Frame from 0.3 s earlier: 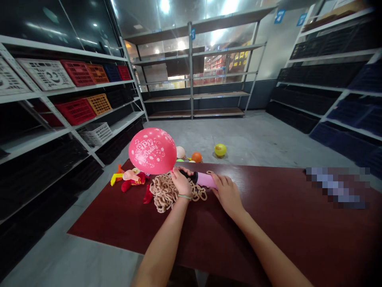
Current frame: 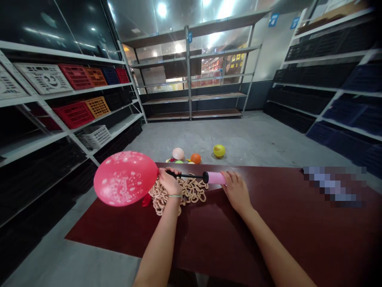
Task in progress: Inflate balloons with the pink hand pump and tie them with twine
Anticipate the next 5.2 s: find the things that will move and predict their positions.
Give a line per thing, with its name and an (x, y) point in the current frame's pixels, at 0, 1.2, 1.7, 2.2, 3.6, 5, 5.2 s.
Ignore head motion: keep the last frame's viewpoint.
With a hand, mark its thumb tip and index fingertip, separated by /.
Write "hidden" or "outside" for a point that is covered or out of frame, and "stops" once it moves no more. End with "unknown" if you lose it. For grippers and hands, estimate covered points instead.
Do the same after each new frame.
pink Happy Birthday balloon: (148, 155) (139, 167) (156, 153) (134, 166) (112, 154) (183, 151) (187, 151)
pink hand pump: (212, 178) (210, 180) (202, 181) (204, 181) (207, 180) (198, 192) (199, 192)
right hand: (223, 184)/(220, 173) (224, 183)/(220, 173) (212, 188)/(209, 175) (216, 187)/(214, 175) (219, 187)/(218, 175) (209, 193)/(204, 183) (202, 187)/(194, 180)

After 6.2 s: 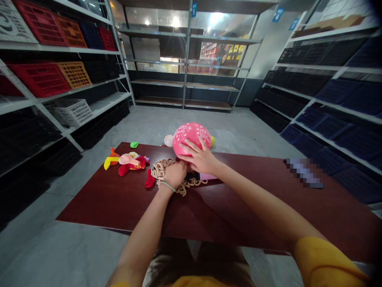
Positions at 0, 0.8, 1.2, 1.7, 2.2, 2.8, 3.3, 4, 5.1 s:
pink Happy Birthday balloon: (192, 141) (205, 144) (211, 142) (202, 136) (179, 147) (189, 150) (193, 149) (202, 146) (201, 135)
short piece of twine: hidden hidden hidden hidden hidden (197, 165) (188, 127) (186, 143) (201, 147)
left hand: (185, 164)/(183, 166) (186, 160)/(185, 165) (187, 158)/(187, 165) (177, 161)/(175, 163) (169, 169)/(168, 171) (175, 162)/(173, 163) (178, 161)/(177, 161) (179, 149)/(177, 150) (192, 146)/(191, 149)
right hand: (191, 164)/(179, 156) (191, 157)/(187, 157) (194, 156)/(188, 155) (188, 163)/(176, 159) (189, 191)/(186, 195) (205, 151)/(206, 149) (195, 92)/(198, 90) (193, 140)/(195, 141) (212, 147)/(207, 147)

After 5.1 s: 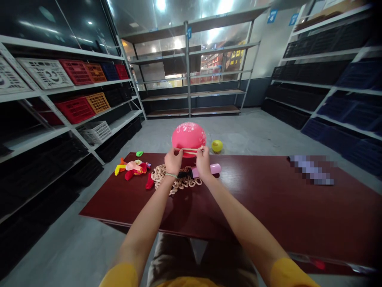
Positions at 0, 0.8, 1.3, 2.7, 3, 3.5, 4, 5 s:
pink Happy Birthday balloon: (189, 140) (192, 145) (193, 147) (198, 147) (198, 147) (193, 145) (196, 145) (183, 141)
short piece of twine: (189, 151) (195, 152) (194, 156) (188, 161) (189, 157) (186, 153) (185, 156) (184, 157)
left hand: (182, 150)/(181, 153) (189, 157)/(193, 153) (193, 161)/(193, 165) (192, 163)/(192, 167) (193, 161)/(193, 165) (186, 152)/(187, 157) (191, 158)/(190, 159) (185, 157)/(184, 157)
right hand: (198, 150)/(195, 150) (201, 144)/(200, 146) (197, 148)/(198, 147) (191, 158)/(184, 157) (192, 153)/(191, 155) (196, 149)/(196, 151) (192, 151)/(189, 153) (189, 155)/(190, 157)

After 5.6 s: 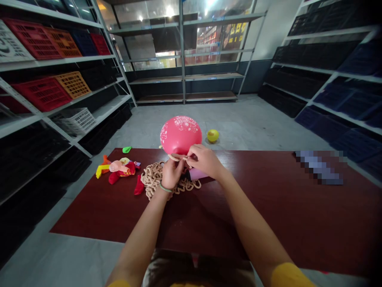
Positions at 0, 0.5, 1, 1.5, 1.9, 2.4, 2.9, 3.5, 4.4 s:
pink Happy Birthday balloon: (181, 136) (188, 139) (187, 138) (182, 132) (186, 124) (199, 134) hidden hidden hidden
pink hand pump: (196, 173) (196, 173) (196, 173) (196, 173) (196, 173) (197, 174) (195, 175) (187, 172) (192, 170)
short piece of twine: (181, 158) (181, 153) (182, 155) (179, 154) (181, 153) (197, 146) hidden hidden hidden
green balloon: (127, 149) (127, 149) (127, 149) (127, 149) (127, 149) (127, 149) (127, 149) (126, 148) (140, 148)
left hand: (184, 159)/(183, 158) (176, 153)/(177, 154) (180, 155)/(181, 156) (175, 153)/(177, 155) (180, 154)/(181, 154) (191, 149)/(190, 142) (152, 166)/(155, 163) (126, 151)/(127, 145) (144, 148)/(143, 149)
right hand: (189, 158)/(191, 159) (196, 152)/(196, 154) (188, 156)/(192, 155) (191, 155)/(192, 158) (199, 159)/(197, 154) (204, 174)/(200, 169) (201, 179)/(199, 165) (193, 177)/(193, 165) (195, 175)/(198, 162)

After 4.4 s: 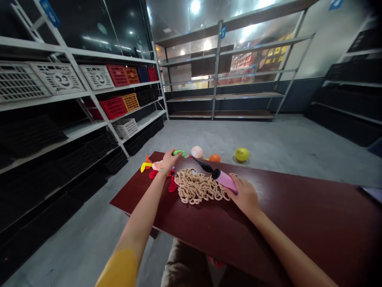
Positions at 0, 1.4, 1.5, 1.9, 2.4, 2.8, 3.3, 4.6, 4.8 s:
pink hand pump: (223, 179) (225, 180) (225, 181) (224, 180) (224, 179) (226, 180) (226, 180) (232, 179) (234, 180)
green balloon: (178, 152) (187, 161) (187, 162) (190, 164) (195, 161) (195, 159) hidden (197, 153) (199, 146)
left hand: (182, 153)/(180, 154) (193, 161)/(188, 160) (194, 161)/(188, 160) (197, 163)/(187, 159) (202, 163)/(198, 162) (203, 161)/(204, 159) unknown

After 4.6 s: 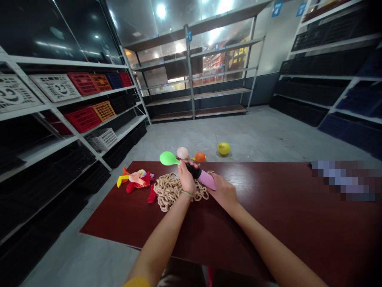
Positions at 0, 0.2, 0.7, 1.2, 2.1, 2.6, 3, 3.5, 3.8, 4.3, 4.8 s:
pink hand pump: (205, 179) (206, 179) (213, 178) (202, 177) (203, 179) (200, 180) (204, 179) (207, 178) (199, 179) stops
green balloon: (168, 159) (169, 152) (183, 141) (153, 137) (163, 149) (125, 148) (159, 162) (154, 171) (148, 167) (154, 162) (134, 174)
left hand: (182, 160)/(187, 164) (180, 153)/(186, 158) (196, 147)/(200, 154) (170, 140)/(175, 147) (180, 155)/(184, 160) (149, 147)/(153, 151) (178, 163)/(182, 167) (173, 168)/(177, 171) (172, 164)/(175, 168) (177, 166)/(180, 171) (159, 163)/(161, 167)
right hand: (209, 185)/(211, 173) (209, 186)/(211, 175) (208, 184)/(212, 175) (204, 187)/(206, 177) (205, 187)/(207, 177) (206, 187)/(205, 176) (211, 186)/(210, 174) (218, 181)/(216, 171) (206, 187)/(207, 174) stops

